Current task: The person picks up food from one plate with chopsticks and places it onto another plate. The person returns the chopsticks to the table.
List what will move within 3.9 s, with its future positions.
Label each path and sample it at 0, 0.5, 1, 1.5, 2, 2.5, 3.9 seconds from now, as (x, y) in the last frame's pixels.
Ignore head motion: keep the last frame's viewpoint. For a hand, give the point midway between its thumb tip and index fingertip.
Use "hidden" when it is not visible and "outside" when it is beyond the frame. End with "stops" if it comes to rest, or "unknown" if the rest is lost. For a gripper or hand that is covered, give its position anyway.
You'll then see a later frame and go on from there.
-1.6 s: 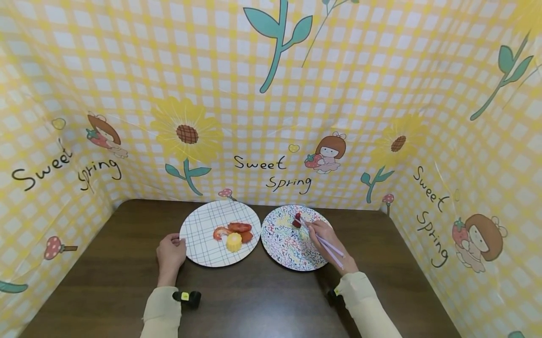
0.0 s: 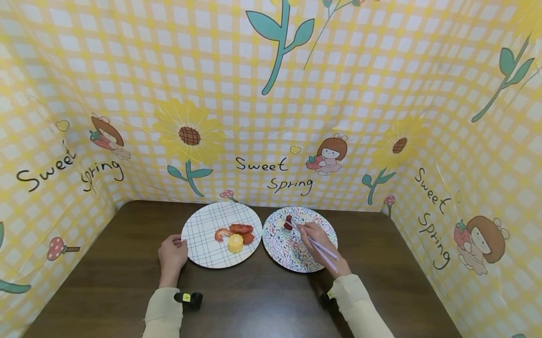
pair of light purple chopsticks: (314, 241) (310, 242) (306, 242) (303, 242) (297, 241) (285, 244) (263, 247)
dark red piece of meat: (289, 223) (284, 222) (279, 223) (276, 223) (270, 222) (256, 226) (232, 229)
right hand: (289, 227) (284, 227) (279, 228) (276, 227) (272, 227) (259, 230) (234, 233)

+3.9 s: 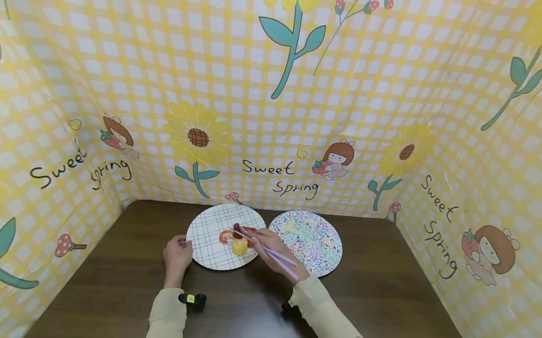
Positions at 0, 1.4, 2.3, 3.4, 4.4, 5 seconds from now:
pair of light purple chopsticks: (268, 250) (251, 251) (251, 251) (308, 247) (356, 250) (350, 251)
dark red piece of meat: (237, 231) (222, 240) (226, 243) stops
right hand: (240, 235) (226, 242) (227, 245) (282, 220) (350, 256) (348, 263)

